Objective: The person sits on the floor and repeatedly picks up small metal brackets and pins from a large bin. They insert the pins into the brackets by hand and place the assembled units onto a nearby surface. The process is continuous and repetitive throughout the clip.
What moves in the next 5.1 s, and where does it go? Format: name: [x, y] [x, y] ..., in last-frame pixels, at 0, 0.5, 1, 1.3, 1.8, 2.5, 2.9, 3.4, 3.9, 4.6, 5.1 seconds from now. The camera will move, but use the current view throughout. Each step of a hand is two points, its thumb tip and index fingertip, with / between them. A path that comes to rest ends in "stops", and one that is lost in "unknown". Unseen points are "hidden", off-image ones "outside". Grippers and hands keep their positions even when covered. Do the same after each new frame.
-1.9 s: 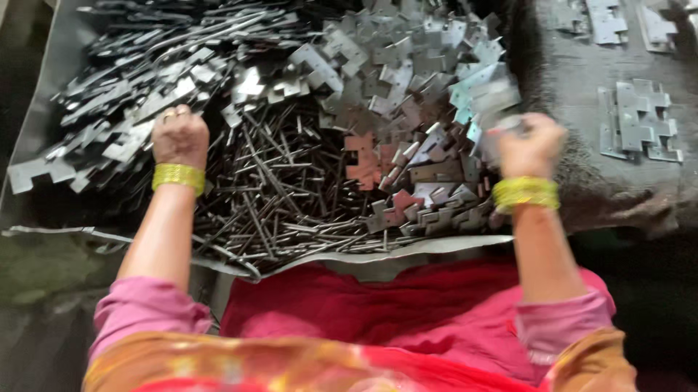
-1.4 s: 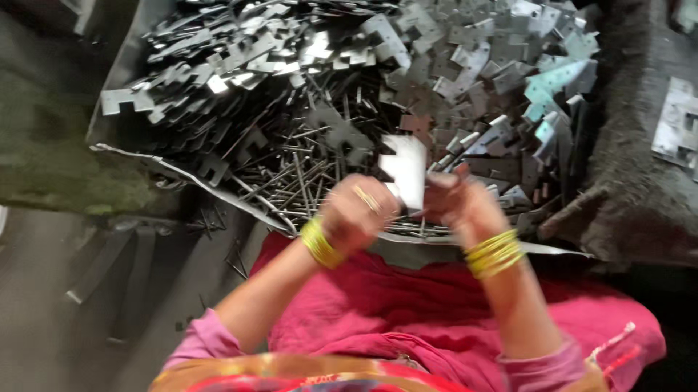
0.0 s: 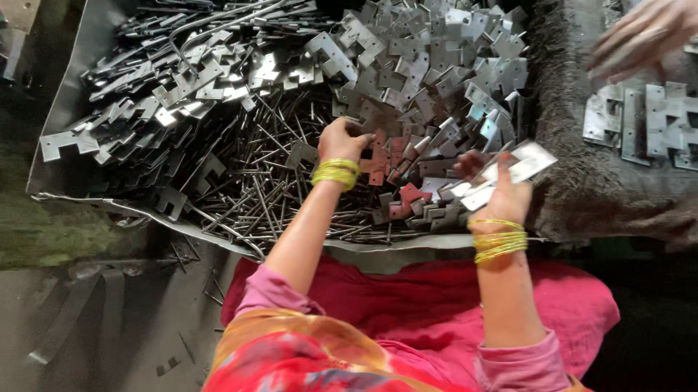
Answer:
notched steel hinge leaf: [505, 176] [377, 220] [334, 234] [493, 120] [589, 101] [589, 101] [589, 101] hidden hidden hidden hidden
steel hinge leaf: hidden [366, 223] [334, 230] [493, 120] [589, 101] [589, 101] [589, 101] hidden hidden hidden hidden
notched steel hinge leaf: [302, 156] [302, 156] [302, 156] [302, 156] [351, 199] [331, 210] [437, 198] [339, 235] [279, 226] [599, 104] [599, 104]
steel hinge leaf: hidden hidden hidden hidden hidden hidden [369, 153] [325, 241] [285, 219] [599, 104] [599, 104]
left hand: [369, 135]/[359, 128] [369, 188]/[364, 175] [331, 226]/[330, 216] [312, 169]/[311, 151] [343, 208]/[341, 209] [316, 155]/[315, 151] [372, 138]/[359, 135] [336, 198]/[331, 180] [307, 226]/[307, 224] [238, 93]/[234, 87] [295, 198]/[290, 188]
right hand: [489, 158]/[486, 156] [398, 187]/[384, 181] [366, 219]/[365, 194] [496, 148]/[509, 137] [402, 179]/[388, 184] [363, 195]/[361, 189] [426, 175]/[419, 175] [378, 196]/[347, 196] [319, 187]/[324, 168] [599, 108]/[649, 102] [346, 184]/[342, 179]

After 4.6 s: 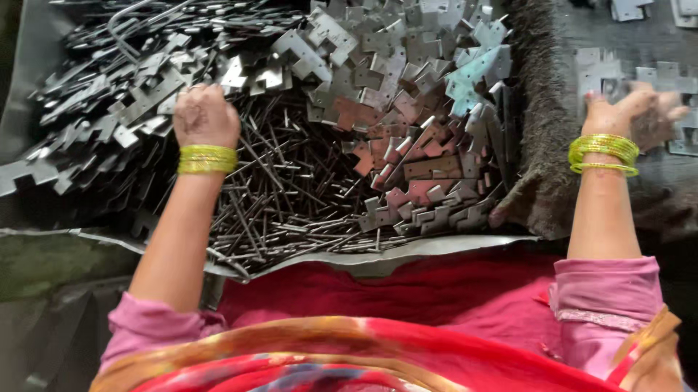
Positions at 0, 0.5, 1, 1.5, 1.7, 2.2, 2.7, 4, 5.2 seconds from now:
notched steel hinge leaf: hidden hidden [368, 193] [443, 168] [414, 174] [354, 227] [288, 220] [556, 85] [556, 85]
steel hinge pin: hidden hidden hidden [386, 178] [407, 178] hidden hidden hidden hidden
steel hinge leaf: hidden hidden hidden [356, 135] [291, 172] [339, 216] [287, 217] [556, 85] [556, 85]
left hand: [224, 103]/[220, 98] [288, 205]/[283, 195] [314, 146]/[313, 138] [338, 143]/[333, 137] [280, 162]/[278, 154] [340, 202]/[334, 178] [289, 223]/[288, 212] [264, 221]/[277, 222] [274, 199]/[281, 182]
right hand: [588, 92]/[637, 83] [339, 187]/[335, 182] [358, 198]/[361, 193] [419, 178]/[418, 161] [424, 150]/[411, 147] [366, 187]/[345, 192] [305, 198]/[312, 166] [309, 164]/[307, 160] [345, 201]/[342, 191]

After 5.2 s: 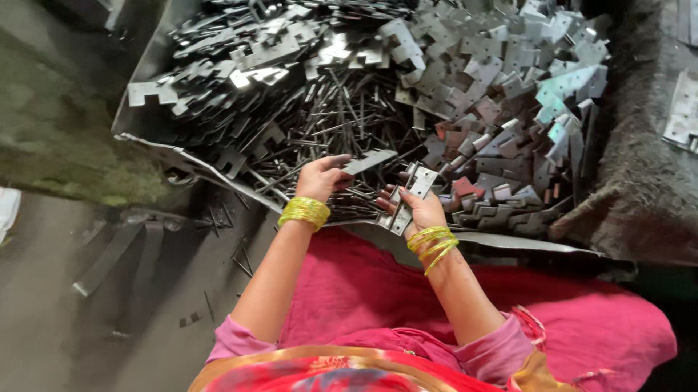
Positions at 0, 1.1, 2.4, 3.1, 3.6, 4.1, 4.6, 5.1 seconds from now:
notched steel hinge leaf: [409, 198] [325, 173] outside [678, 95] hidden hidden hidden hidden
steel hinge leaf: [368, 162] [323, 167] outside [678, 95] hidden hidden hidden hidden
notched steel hinge leaf: hidden hidden [339, 121] [402, 157] [422, 143] [520, 187] [473, 202] [494, 205]
left hand: [340, 168]/[350, 155] [338, 175]/[339, 164] [325, 141]/[326, 127] [351, 176]/[339, 152] [354, 158]/[352, 148] [429, 121]/[415, 126] [362, 174]/[371, 165] [440, 155]/[431, 153]
right hand: [406, 187]/[404, 177] [364, 159]/[374, 135] [681, 149]/outside [402, 166]/[394, 161] [420, 157]/[429, 155] [531, 163]/[521, 162] [473, 188]/[463, 180] [490, 197]/[489, 184]

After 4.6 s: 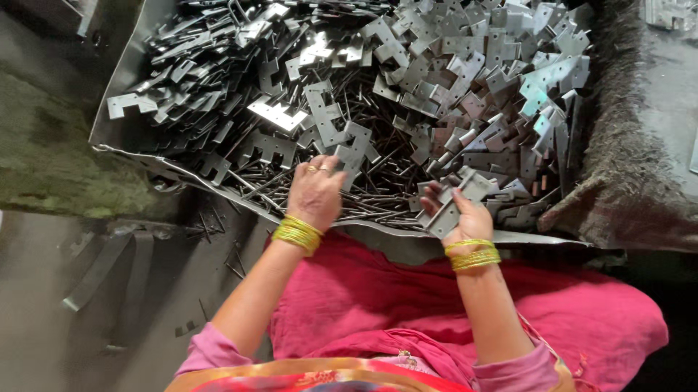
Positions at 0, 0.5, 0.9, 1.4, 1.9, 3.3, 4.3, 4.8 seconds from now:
notched steel hinge leaf: [455, 203] [474, 205] [431, 201] [396, 210] [636, 106] hidden hidden hidden
steel hinge leaf: hidden [423, 144] [420, 187] [396, 206] [636, 106] hidden hidden hidden
notched steel hinge leaf: [352, 152] [352, 152] [352, 152] [352, 152] [352, 152] [380, 157] [476, 213] [445, 203]
steel hinge leaf: hidden hidden hidden hidden hidden hidden [418, 165] [449, 172]
left hand: [340, 181]/[348, 171] [419, 158]/[409, 156] [401, 167]/[402, 155] [384, 222]/[385, 208] [351, 166]/[330, 135] [355, 128]/[354, 123] [402, 165]/[408, 158] [441, 162]/[439, 149]
right hand: [454, 189]/[444, 181] [470, 198]/[468, 184] [445, 180]/[417, 175] [408, 199]/[423, 171] [629, 127]/[634, 127] [405, 161]/[398, 152] [468, 202]/[466, 189] [467, 173]/[449, 167]

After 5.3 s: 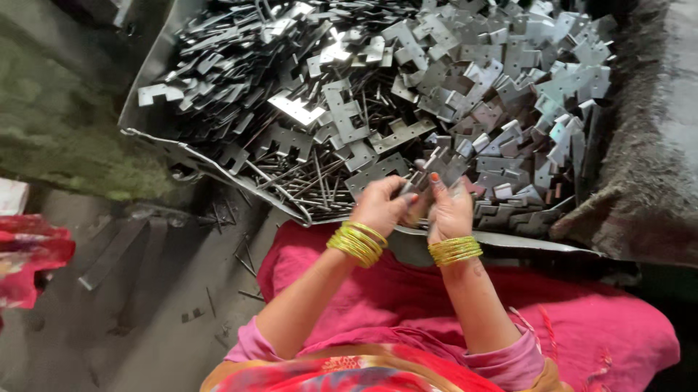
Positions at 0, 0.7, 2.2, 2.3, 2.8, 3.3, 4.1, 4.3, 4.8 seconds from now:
notched steel hinge leaf: [428, 180] [657, 114] [669, 105] [669, 105] hidden hidden hidden hidden hidden
steel hinge leaf: [428, 176] [657, 114] [669, 105] [669, 105] hidden hidden hidden hidden hidden
notched steel hinge leaf: hidden hidden [413, 169] [414, 166] [528, 169] [426, 200] [417, 209] [448, 185] [669, 112]
steel hinge leaf: hidden hidden hidden hidden hidden [375, 163] [418, 205] [448, 182] [669, 112]
left hand: [418, 194]/[416, 189] [322, 108]/[322, 110] [355, 121]/[357, 120] [368, 120]/[368, 118] [445, 139]/[442, 123] [361, 161]/[359, 152] [399, 203]/[400, 194] [384, 158]/[385, 152] [393, 147]/[391, 144]
right hand: [436, 171]/[441, 156] [648, 123]/[697, 126] [403, 170]/[404, 171] [406, 169]/[406, 169] [517, 161]/[512, 155] [430, 179]/[422, 176] [426, 201]/[431, 180] [463, 198]/[462, 185] [609, 138]/[630, 137]

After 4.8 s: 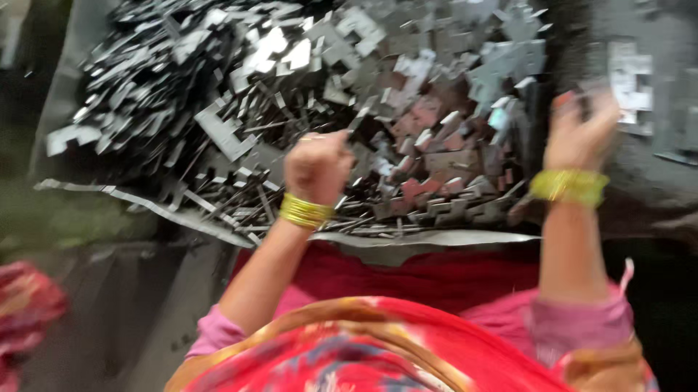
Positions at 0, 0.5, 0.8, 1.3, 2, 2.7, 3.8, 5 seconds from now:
notched steel hinge leaf: [360, 118] [352, 109] [346, 112] [453, 116] [362, 216] [431, 142] hidden [612, 78]
steel hinge leaf: hidden hidden hidden [367, 155] [356, 202] [431, 139] hidden [612, 78]
notched steel hinge leaf: hidden hidden hidden hidden hidden hidden [373, 140] [387, 209]
notched steel hinge leaf: hidden hidden hidden hidden hidden [300, 206] [300, 206] [331, 181]
left hand: [347, 151]/[344, 148] [312, 218]/[310, 214] [320, 189]/[319, 188] [363, 160]/[354, 159] [346, 196]/[329, 176] [271, 167]/[275, 150] [309, 221]/[315, 216] [322, 172]/[317, 163]
right hand: [562, 110]/[582, 106] [364, 119]/[365, 122] [367, 113]/[368, 118] [462, 97]/[450, 94] [372, 188]/[364, 183] [452, 156]/[455, 144] [359, 142]/[366, 141] [382, 194]/[377, 186]

